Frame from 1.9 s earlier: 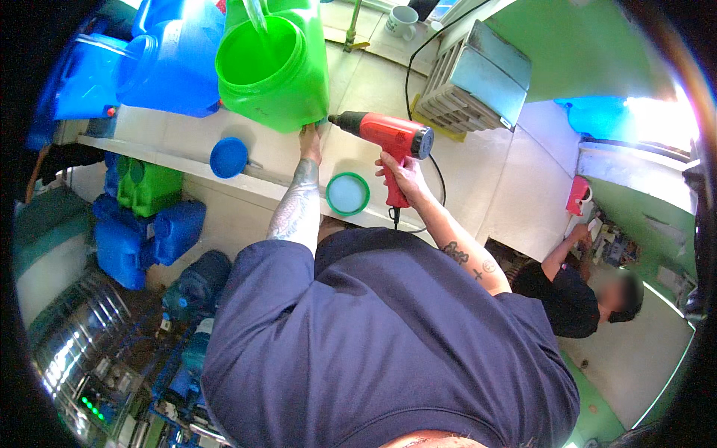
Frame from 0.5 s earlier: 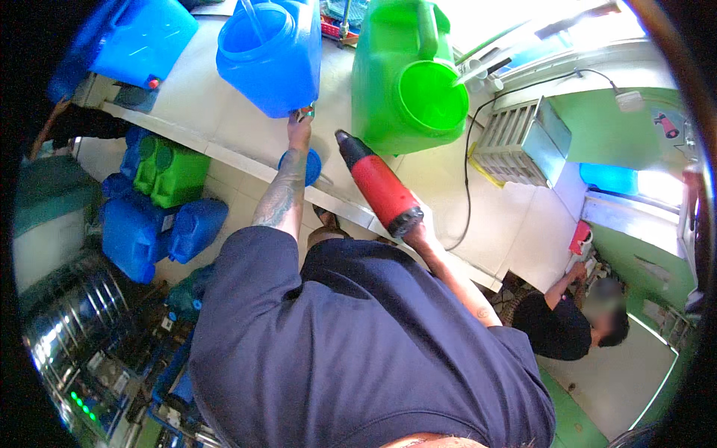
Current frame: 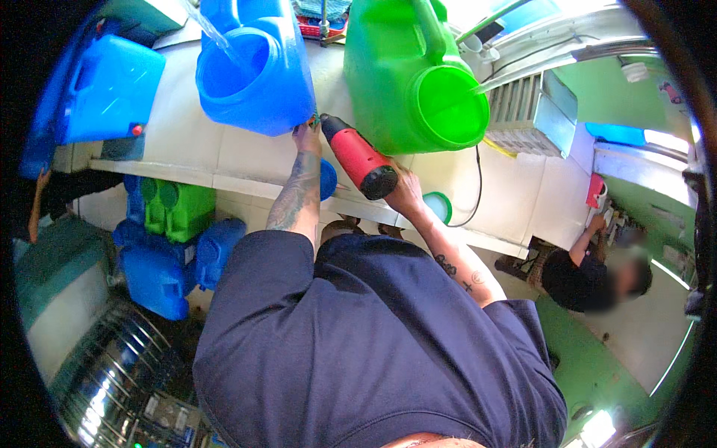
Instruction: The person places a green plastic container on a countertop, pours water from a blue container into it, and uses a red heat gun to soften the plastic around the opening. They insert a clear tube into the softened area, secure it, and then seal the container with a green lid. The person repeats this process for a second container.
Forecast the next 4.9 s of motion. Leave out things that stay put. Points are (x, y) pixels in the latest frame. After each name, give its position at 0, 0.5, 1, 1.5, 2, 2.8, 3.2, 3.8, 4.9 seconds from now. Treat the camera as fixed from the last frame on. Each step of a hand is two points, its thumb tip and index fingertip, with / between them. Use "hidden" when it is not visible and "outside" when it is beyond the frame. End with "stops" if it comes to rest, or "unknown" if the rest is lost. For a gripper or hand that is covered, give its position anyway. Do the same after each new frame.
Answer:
red heat gun: (360, 159) (355, 162) (354, 166) (534, 190) (559, 117) stops
small plastic drawer of green seals: (497, 119) (497, 119) (497, 119) (497, 119) (497, 119) (518, 140) (516, 154) (527, 162) (527, 162)
left hand: (312, 116)/(304, 110) (310, 124)/(307, 115) (279, 141)/(282, 136) (378, 103)/(359, 77) (397, 98)/(379, 66) (400, 102)/(370, 67) (393, 96)/(369, 64) (391, 94)/(372, 63) (525, 181)/(524, 174)
right hand: (377, 183)/(381, 158) (374, 185)/(376, 159) (380, 181)/(376, 162) (531, 191)/(533, 178) (557, 122)/(557, 102) (509, 162)/(513, 146) (508, 154)/(512, 146) (511, 151)/(515, 145) (529, 180)/(524, 168)

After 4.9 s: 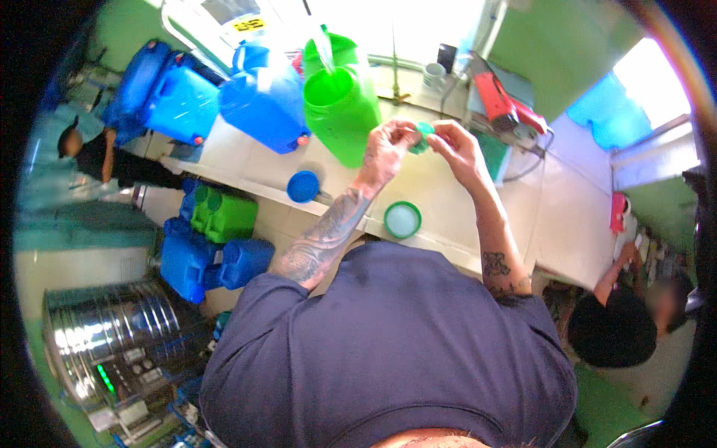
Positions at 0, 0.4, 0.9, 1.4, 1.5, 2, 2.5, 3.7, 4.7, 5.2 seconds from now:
green plastic shrink seal: (421, 138) (283, 101) (233, 50) (265, 44) (261, 44) (243, 43) (243, 43) (243, 43) (243, 43) hidden
green plastic shrink seal: hidden hidden hidden hidden hidden hidden hidden (315, 77) (321, 29) (321, 29)
left hand: (420, 136)/(419, 131) (270, 102)/(269, 100) (237, 48)/(239, 48) (262, 42)/(264, 37) (258, 40)/(261, 39) (199, 54)/(203, 51) (242, 103)/(246, 92) (313, 77)/(314, 74) (329, 25)/(325, 15) (275, 92)/(276, 80)
right hand: (429, 137)/(431, 132) (380, 144)/(381, 142) (301, 158)/(308, 153) (329, 169)/(339, 166) (340, 168)/(351, 166) (479, 166)/(485, 164) (475, 149)/(480, 153) (376, 137)/(382, 137) (470, 189)/(472, 187) (493, 166)/(494, 162)

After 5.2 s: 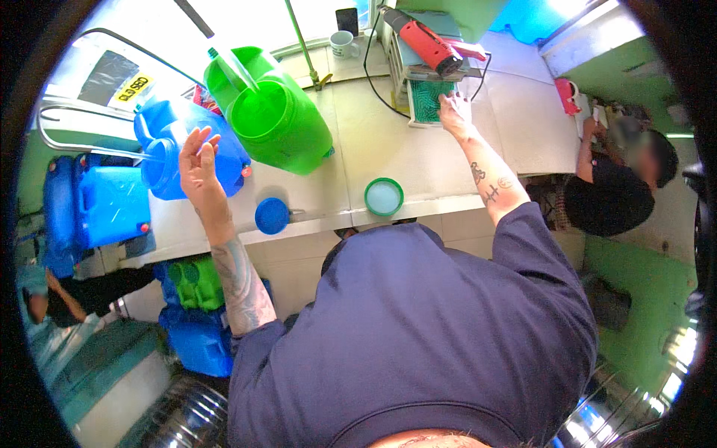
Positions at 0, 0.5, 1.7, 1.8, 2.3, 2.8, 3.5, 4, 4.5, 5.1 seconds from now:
small plastic drawer of green seals: (431, 101) (431, 101) (431, 101) (431, 101) (431, 101) (431, 101) (428, 100) (425, 106) (412, 88) (412, 88)
green plastic shrink seal: hidden (437, 95) (290, 123) (252, 121) (193, 85) (251, 172) (396, 139) hidden hidden hidden
left hand: (205, 145)/(197, 130) (419, 110)/(411, 97) (286, 131)/(279, 123) (249, 128)/(241, 121) (191, 93)/(186, 92) (251, 180)/(247, 169) (394, 141)/(391, 135) (423, 126)/(421, 106) (359, 148)/(356, 137) (199, 86)/(200, 82)
right hand: (443, 107)/(442, 103) (439, 94)/(443, 92) (459, 55)/(457, 36) (449, 56)/(442, 37) (445, 69)/(442, 49) (452, 49)/(440, 32) (429, 142)/(429, 123) (432, 153)/(431, 133) (465, 53)/(460, 38) (433, 82)/(435, 80)

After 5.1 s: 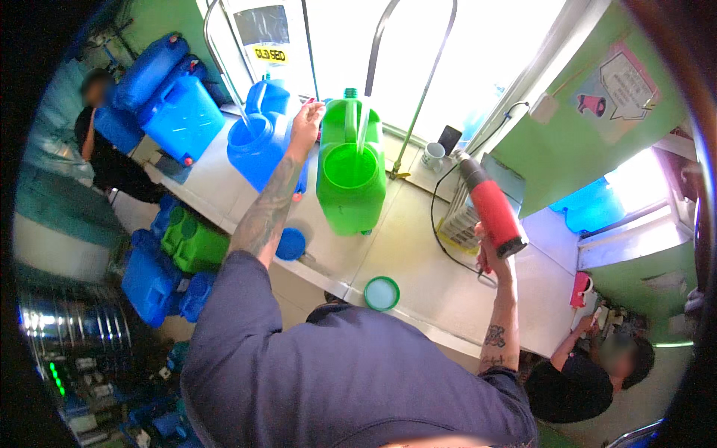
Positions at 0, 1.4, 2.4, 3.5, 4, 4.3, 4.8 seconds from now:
red heat gun: (492, 208) (441, 122) (438, 124) (456, 150) (466, 174) (474, 184) (483, 214)
left hand: (322, 107)/(324, 105) (358, 75)/(364, 78) (363, 81)/(369, 86) (378, 89)/(373, 93) (370, 101)/(360, 101) (380, 95)/(370, 90) (344, 102)/(337, 97)
right hand: (479, 230)/(481, 230) (435, 133)/(429, 140) (435, 136)/(428, 144) (452, 166)/(446, 170) (462, 193)/(455, 195) (469, 207)/(462, 207) (473, 233)/(467, 233)

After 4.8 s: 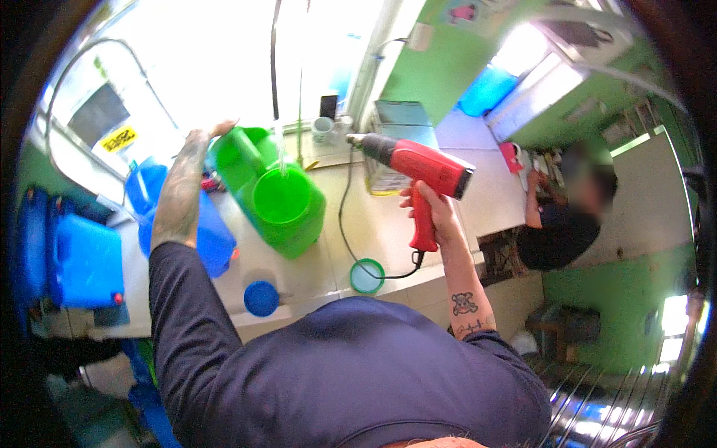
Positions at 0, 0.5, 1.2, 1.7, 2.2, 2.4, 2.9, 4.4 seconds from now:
red heat gun: (420, 161) (438, 165) (411, 189) (196, 185) (161, 163) (158, 163) (155, 168) (368, 281)
green plastic shrink seal: (126, 158) (126, 158) (126, 158) (130, 169) (123, 174) (122, 174) hidden hidden
left hand: (209, 131)/(197, 130) (214, 132)/(200, 134) (76, 232)/(81, 225) (127, 167)/(132, 158) (127, 180)/(133, 170) (126, 182)/(132, 172) (128, 178)/(133, 170) (152, 142)/(152, 137)
right hand: (420, 182)/(411, 183) (443, 194)/(419, 184) (417, 237)/(394, 201) (216, 209)/(217, 198) (159, 167)/(167, 176) (156, 168)/(165, 177) (156, 174)/(164, 183) (347, 344)/(388, 257)

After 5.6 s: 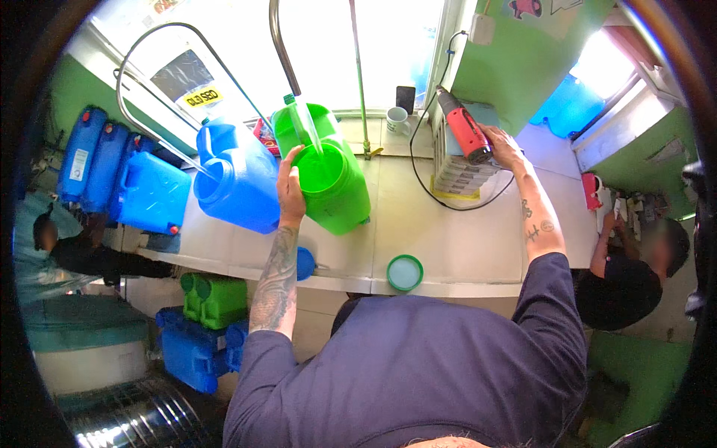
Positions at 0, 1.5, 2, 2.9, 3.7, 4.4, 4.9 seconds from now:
right hand: (488, 146)/(478, 124) (477, 116)/(485, 120) (478, 112)/(486, 116) stops

